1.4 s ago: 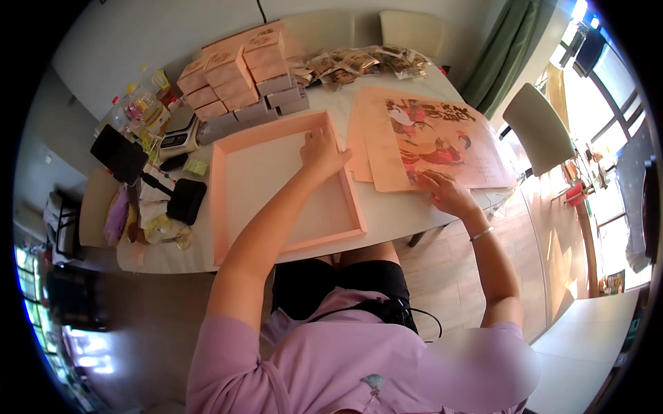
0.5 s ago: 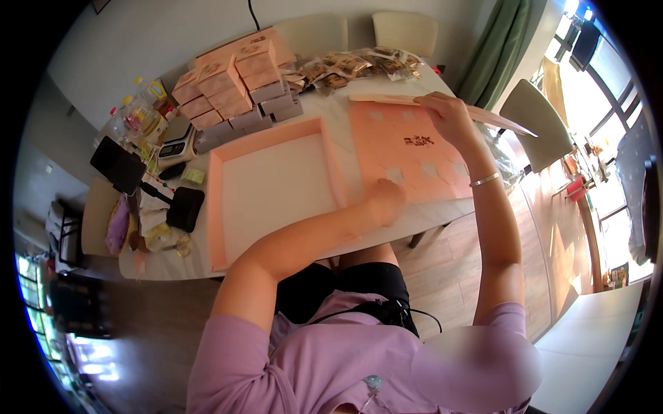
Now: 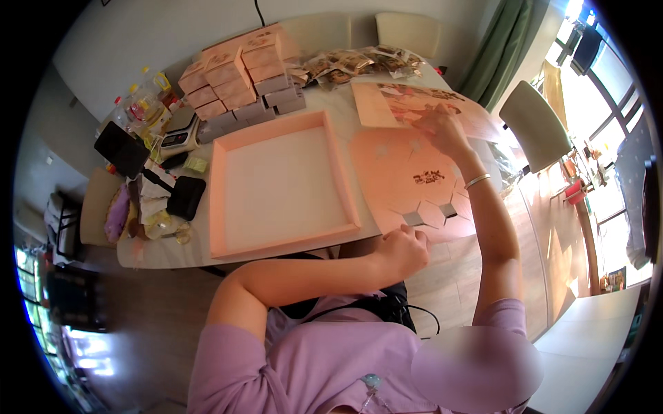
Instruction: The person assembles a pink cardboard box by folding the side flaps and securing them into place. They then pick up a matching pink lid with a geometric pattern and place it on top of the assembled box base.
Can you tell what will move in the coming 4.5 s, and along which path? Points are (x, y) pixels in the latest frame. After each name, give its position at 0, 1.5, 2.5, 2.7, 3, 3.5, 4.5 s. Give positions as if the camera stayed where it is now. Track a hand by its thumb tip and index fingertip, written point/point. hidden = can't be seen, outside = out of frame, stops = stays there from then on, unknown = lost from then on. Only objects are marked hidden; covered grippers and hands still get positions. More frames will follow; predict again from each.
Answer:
pink cardboard insert with geometric cutouts: (425, 179) (366, 128) (366, 150) (364, 150) (365, 147) stops
left hand: (408, 249)/(415, 236) (283, 207)/(267, 182) (331, 213)/(330, 201) (328, 216)/(330, 204) (325, 211)/(328, 201) (315, 200)/(315, 195) (336, 189)/(334, 172)
right hand: (424, 132)/(417, 124) (446, 194)/(448, 170) (333, 226)/(335, 187) (333, 226)/(333, 189) (329, 219)/(330, 186) (325, 210)/(326, 183) (351, 200)/(354, 171)

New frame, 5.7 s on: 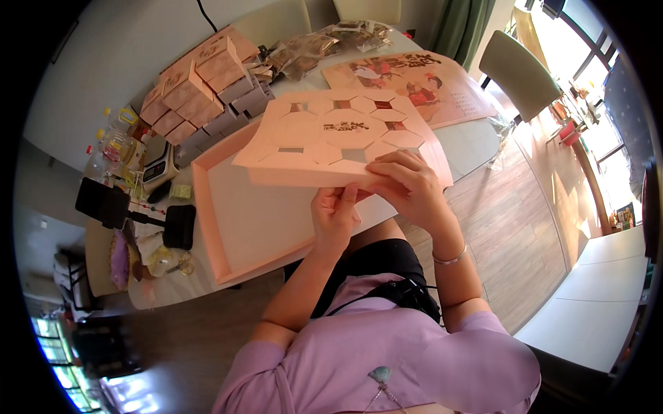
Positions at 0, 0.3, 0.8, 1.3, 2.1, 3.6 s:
pink cardboard insert with geometric cutouts: (347, 128) (346, 128) (342, 127) (343, 125) (383, 122) (308, 276)
left hand: (352, 183)/(357, 172) (357, 179)/(362, 167) (377, 186)/(384, 180) (377, 178)/(383, 170) (339, 126)/(363, 124) (252, 233)/(252, 222)
right hand: (375, 185)/(374, 167) (372, 187)/(372, 166) (387, 196)/(391, 166) (398, 189)/(402, 166) (468, 142)/(472, 121) (285, 217)/(282, 205)

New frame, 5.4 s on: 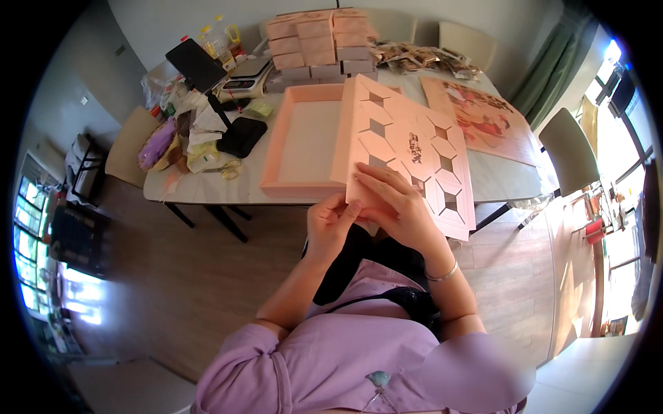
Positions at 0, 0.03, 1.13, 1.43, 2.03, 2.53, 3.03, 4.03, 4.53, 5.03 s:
pink cardboard insert with geometric cutouts: (413, 150) (413, 151) (412, 145) (414, 146) (414, 144) (413, 144) (408, 134) (414, 133) (408, 133) (404, 127)
left hand: (356, 201)/(363, 196) (356, 201)/(361, 195) (362, 195)/(364, 182) (368, 200)/(369, 187) (361, 189)/(364, 175) (378, 201)/(381, 193) (363, 186)/(368, 170) (392, 189)/(401, 180) (413, 205)/(417, 200) (411, 195)/(418, 186)
right hand: (362, 216)/(361, 174) (362, 217)/(360, 175) (378, 209)/(386, 174) (378, 204)/(384, 174) (393, 215)/(404, 172) (391, 208)/(399, 177) (414, 211)/(431, 177) (409, 202)/(420, 176) (420, 215)/(433, 186) (429, 211)/(440, 184)

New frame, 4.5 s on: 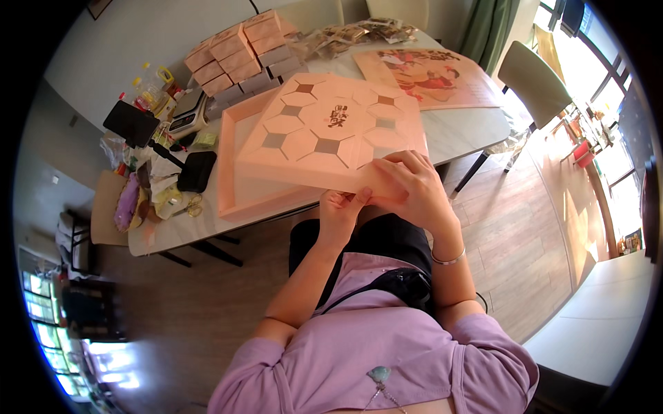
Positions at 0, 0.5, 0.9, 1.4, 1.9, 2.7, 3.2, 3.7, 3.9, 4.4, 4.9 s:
pink cardboard insert with geometric cutouts: (339, 117) (331, 113) (323, 117) (364, 115) (408, 132) (389, 128) (379, 122) (383, 123) (383, 123) (376, 113) (371, 119)
left hand: (368, 188)/(372, 180) (361, 179)/(366, 167) (374, 182)/(380, 174) (310, 173)/(335, 149) (340, 165)/(348, 156) (327, 166)/(327, 157) (327, 170)/(332, 156) (359, 185)/(366, 176) (359, 180)/(366, 170) (338, 163)/(347, 155) (365, 179)/(370, 170)
right hand: (377, 196)/(380, 163) (383, 190)/(385, 158) (379, 195)/(383, 168) (430, 146)/(423, 124) (401, 188)/(395, 158) (342, 178)/(335, 154) (363, 183)/(360, 162) (371, 187)/(362, 159) (371, 181)/(361, 160) (377, 177)/(382, 143) (373, 193)/(374, 156)

